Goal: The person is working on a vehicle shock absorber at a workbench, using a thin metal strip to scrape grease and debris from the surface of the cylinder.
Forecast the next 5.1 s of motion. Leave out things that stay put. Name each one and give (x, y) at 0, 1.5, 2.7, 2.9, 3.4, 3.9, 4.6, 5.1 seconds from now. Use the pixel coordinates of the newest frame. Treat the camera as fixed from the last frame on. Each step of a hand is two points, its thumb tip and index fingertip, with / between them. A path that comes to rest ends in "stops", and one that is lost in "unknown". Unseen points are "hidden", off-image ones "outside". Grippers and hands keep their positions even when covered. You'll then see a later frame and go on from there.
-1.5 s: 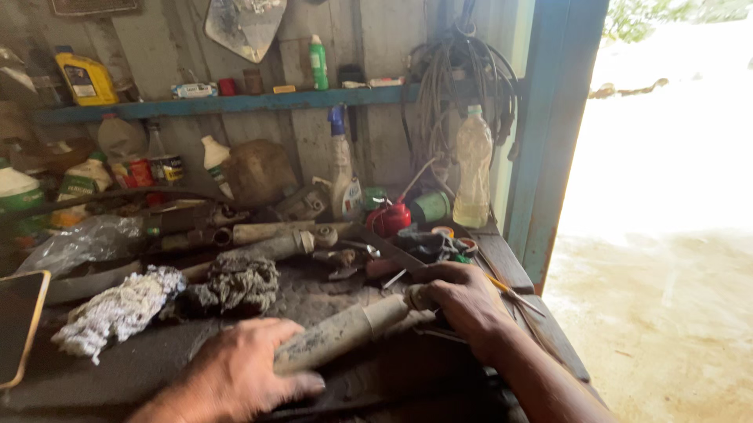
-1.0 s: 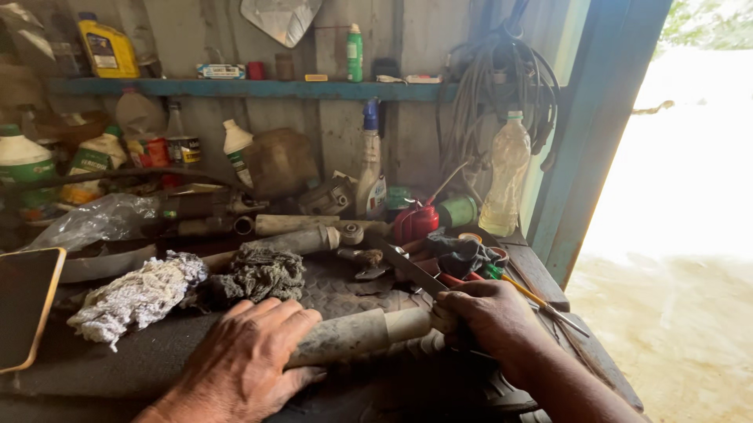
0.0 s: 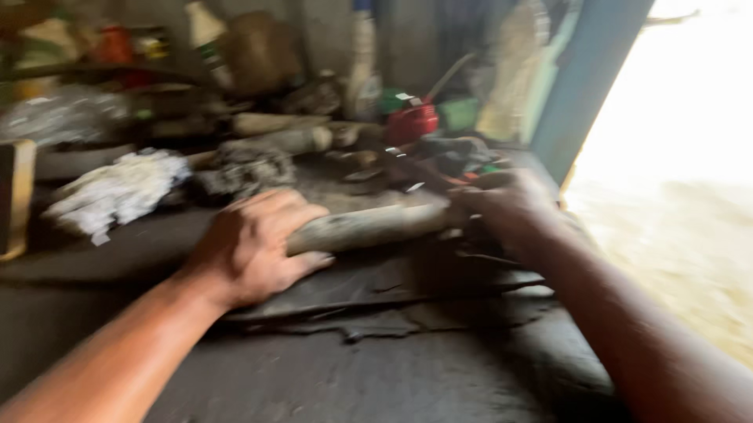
beige shock absorber: (353, 229) (303, 266) (296, 245) (296, 243) (297, 250) (313, 244) (301, 254) (311, 243)
thin flat metal strip: (428, 175) hidden (396, 270) (403, 271) (378, 241) (340, 285) (364, 268) hidden
left hand: (320, 263)/(316, 218) (277, 300)/(264, 257) (258, 295)/(253, 253) (260, 294)/(249, 260) (270, 292)/(261, 260) (273, 291)/(258, 267) (276, 295)/(266, 253) (272, 298)/(261, 255)
right hand: (461, 200)/(458, 211) (354, 207)/(325, 176) (344, 288)/(345, 268) (359, 287)/(362, 263) (360, 240)/(364, 218) (315, 284)/(280, 257) (327, 258)/(309, 242) (325, 276)/(302, 256)

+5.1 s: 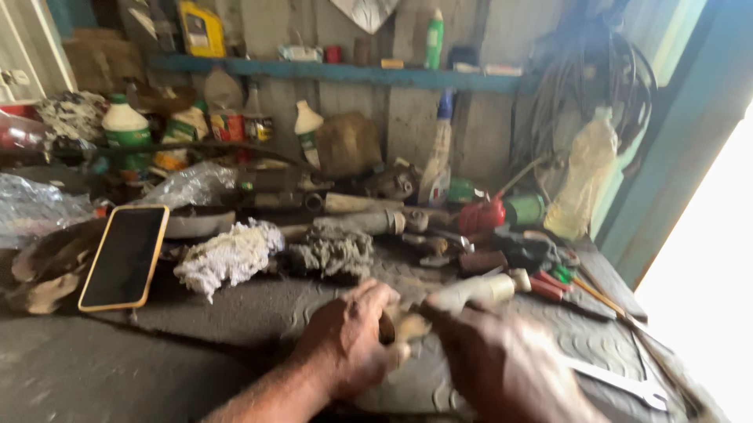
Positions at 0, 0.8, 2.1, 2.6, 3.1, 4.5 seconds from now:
thin flat metal strip: hidden hidden (519, 335) (504, 344) (490, 353) (588, 332)
left hand: (404, 354)/(392, 310) (411, 361)/(381, 333) (409, 355)/(384, 318) (408, 357)/(385, 321) (410, 355)/(386, 319) (424, 355)/(399, 318)
right hand: (455, 341)/(429, 316) (436, 353)/(414, 325) (463, 323)/(448, 300) (478, 346)/(468, 328) (451, 343)/(434, 316) (531, 298)/(523, 265)

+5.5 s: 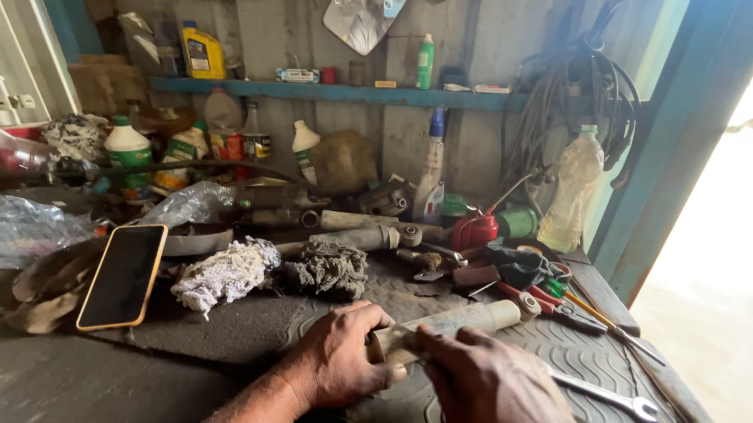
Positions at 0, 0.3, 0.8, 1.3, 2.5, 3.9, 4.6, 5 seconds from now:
beige shock absorber: (438, 328) (438, 320) (435, 323) (425, 334) (441, 323) (445, 325) (456, 319) (421, 314)
thin flat metal strip: (476, 376) (473, 370) (468, 360) (544, 360) hidden (549, 396) (573, 374) (576, 377)
left hand: (400, 370)/(386, 327) (399, 366)/(386, 332) (399, 375)/(383, 328) (388, 370)/(381, 325) (403, 366)/(383, 322) (383, 305)/(392, 323) (453, 311)/(439, 306) (438, 295)/(427, 301)
right hand: (432, 365)/(411, 336) (428, 357)/(412, 335) (437, 358)/(423, 330) (478, 332)/(471, 301) (429, 362)/(402, 339) (424, 365)/(400, 334) (447, 374)/(412, 349) (462, 387)/(438, 371)

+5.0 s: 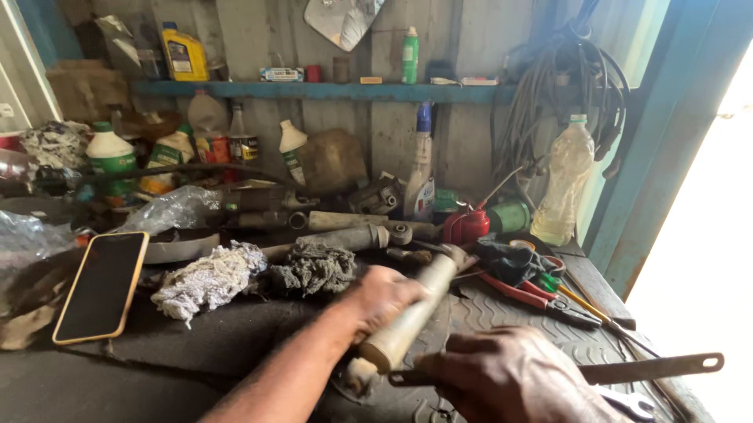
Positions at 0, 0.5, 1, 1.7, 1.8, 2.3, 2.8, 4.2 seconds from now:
beige shock absorber: (409, 313) (361, 280) (368, 276) (379, 273) (378, 277) (378, 286) (382, 285) (390, 291)
thin flat metal strip: (565, 374) (513, 365) (505, 345) (496, 318) (495, 320) (495, 318) (507, 322) (496, 342)
left hand: (425, 292)/(415, 299) (374, 246)/(373, 265) (381, 246)/(362, 259) (399, 259)/(366, 251) (397, 259)/(362, 251) (397, 264)/(369, 259) (399, 269)/(370, 263) (402, 286)/(369, 241)
right hand: (448, 388)/(424, 372) (435, 364)/(405, 337) (440, 332)/(429, 320) (434, 338)/(416, 321) (431, 341)/(415, 327) (438, 338)/(424, 324) (430, 360)/(404, 337) (413, 354)/(387, 337)

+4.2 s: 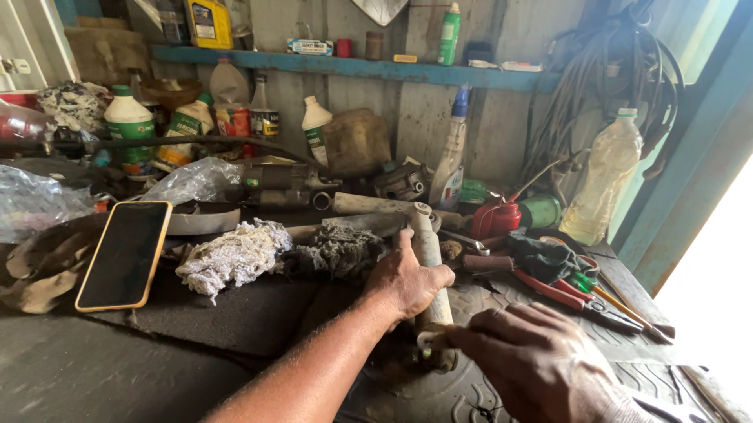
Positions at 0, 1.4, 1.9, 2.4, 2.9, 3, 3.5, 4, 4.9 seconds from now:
beige shock absorber: (432, 284) (431, 285) (429, 286) (418, 284) (413, 284) (417, 286) (425, 289) (421, 294) (416, 294)
thin flat metal strip: (571, 351) (581, 351) (573, 349) (578, 359) (589, 361) (585, 357) (592, 360) (584, 364) (590, 368)
left hand: (448, 281)/(410, 230) (449, 278)/(411, 229) (444, 273)/(413, 244) (429, 261)/(408, 254) (442, 276)/(401, 221) (437, 274)/(404, 223) (440, 275)/(400, 227) (433, 272)/(401, 232) (428, 269)/(398, 237)
right hand: (470, 356)/(442, 335) (492, 350)/(477, 331) (475, 357)/(463, 335) (466, 367)/(455, 348) (467, 359)/(468, 337) (464, 361)/(463, 333) (480, 362)/(490, 355) (483, 365)/(482, 352) (470, 365)/(467, 348)

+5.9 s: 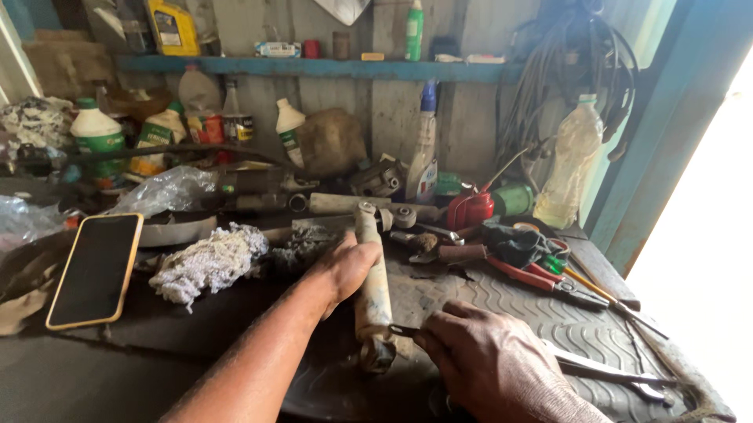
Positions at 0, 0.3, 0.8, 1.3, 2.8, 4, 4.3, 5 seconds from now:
beige shock absorber: (373, 286) (371, 288) (373, 286) (381, 286) (388, 281) (382, 251) (387, 255) (379, 252)
thin flat metal strip: (541, 361) (561, 364) (529, 347) (526, 330) (538, 349) (579, 343) stops
left hand: (377, 255)/(368, 235) (376, 251)/(366, 236) (378, 252)/(364, 237) (394, 261)/(369, 228) (398, 263)/(361, 220) (380, 212)/(377, 226) (383, 218)/(381, 230) (384, 218)/(380, 230)
right hand: (424, 347)/(434, 348) (431, 362)/(436, 354) (431, 344)/(421, 330) (436, 344)/(430, 330) (435, 337)/(436, 324) (406, 303)/(420, 336) (402, 321)/(431, 333) (407, 319)/(450, 350)

